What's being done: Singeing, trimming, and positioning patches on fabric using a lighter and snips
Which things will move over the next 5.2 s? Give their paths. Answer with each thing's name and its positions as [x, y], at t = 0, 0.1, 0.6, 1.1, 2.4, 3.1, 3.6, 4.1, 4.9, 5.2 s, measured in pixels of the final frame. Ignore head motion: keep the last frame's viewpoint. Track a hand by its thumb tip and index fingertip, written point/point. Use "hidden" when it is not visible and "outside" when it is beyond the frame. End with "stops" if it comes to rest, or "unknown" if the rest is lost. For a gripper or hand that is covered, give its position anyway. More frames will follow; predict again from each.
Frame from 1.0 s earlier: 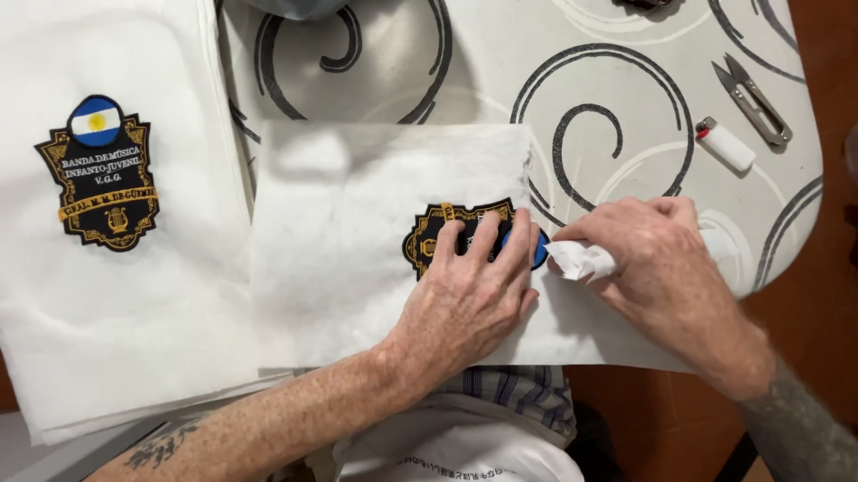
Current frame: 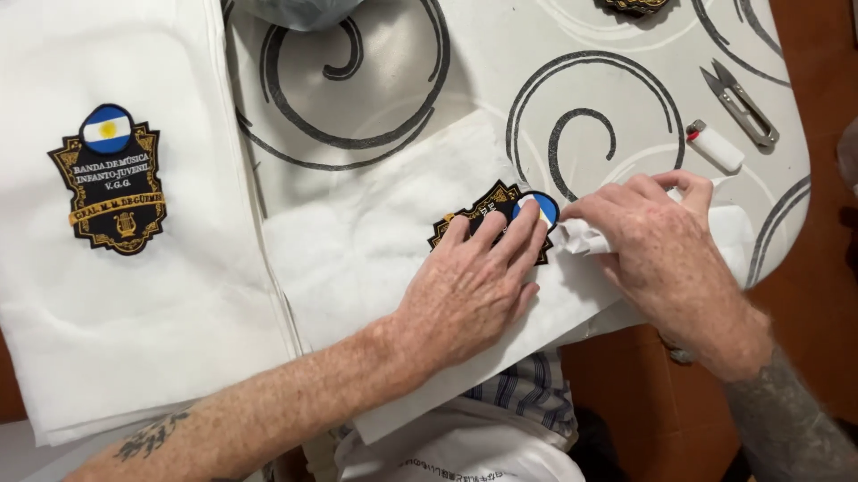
black and gold embroidered patch on white backing: [492, 232] [495, 227] [499, 229] [501, 234] [488, 257] [485, 251] [491, 252] [481, 233] stops
crumpled strip of white backing: [585, 237] [589, 235] [595, 245] [596, 261] [576, 260] [562, 267] [580, 270] [562, 258] [559, 283] [564, 286]
left hand: [540, 290]/[540, 217] [539, 279]/[548, 207] [549, 279]/[552, 208] [553, 290]/[552, 202] [525, 284]/[533, 208] [523, 294]/[528, 217] [526, 299]/[534, 220] [524, 315]/[523, 253] [531, 333]/[526, 253] [532, 334]/[521, 250]
right hand: [593, 260]/[567, 214] [581, 262]/[569, 211] [561, 274]/[570, 217] [565, 275]/[572, 240] [550, 261]/[557, 232] [534, 267]/[540, 254] [564, 280]/[546, 264] [540, 268]/[536, 242] [559, 294]/[542, 264] [543, 296]/[541, 265]

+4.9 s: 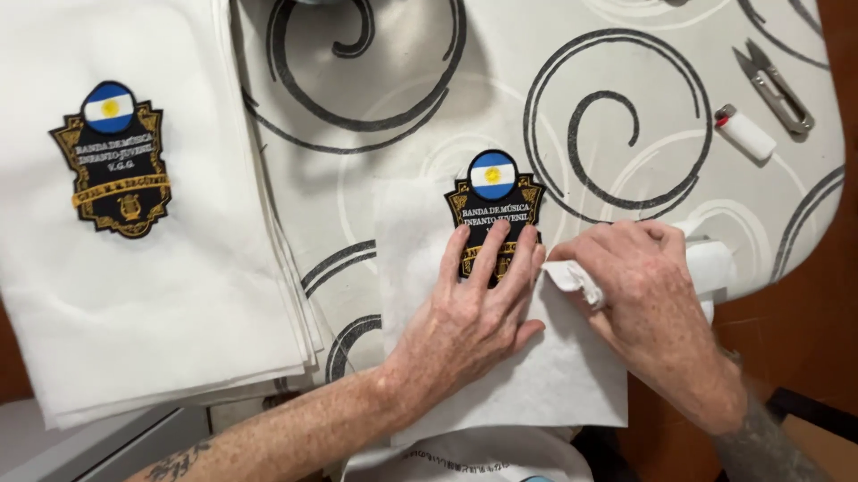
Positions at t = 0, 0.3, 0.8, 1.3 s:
black and gold embroidered patch on white backing: [496, 226] [491, 229] [480, 248] [474, 248]
left hand: [544, 329]/[541, 248] [545, 331]/[536, 245] [525, 310]/[529, 240] [524, 317]/[530, 246]
right hand: [574, 290]/[557, 260] [557, 292]/[555, 260] [551, 290]/[556, 254] [549, 298]/[554, 259]

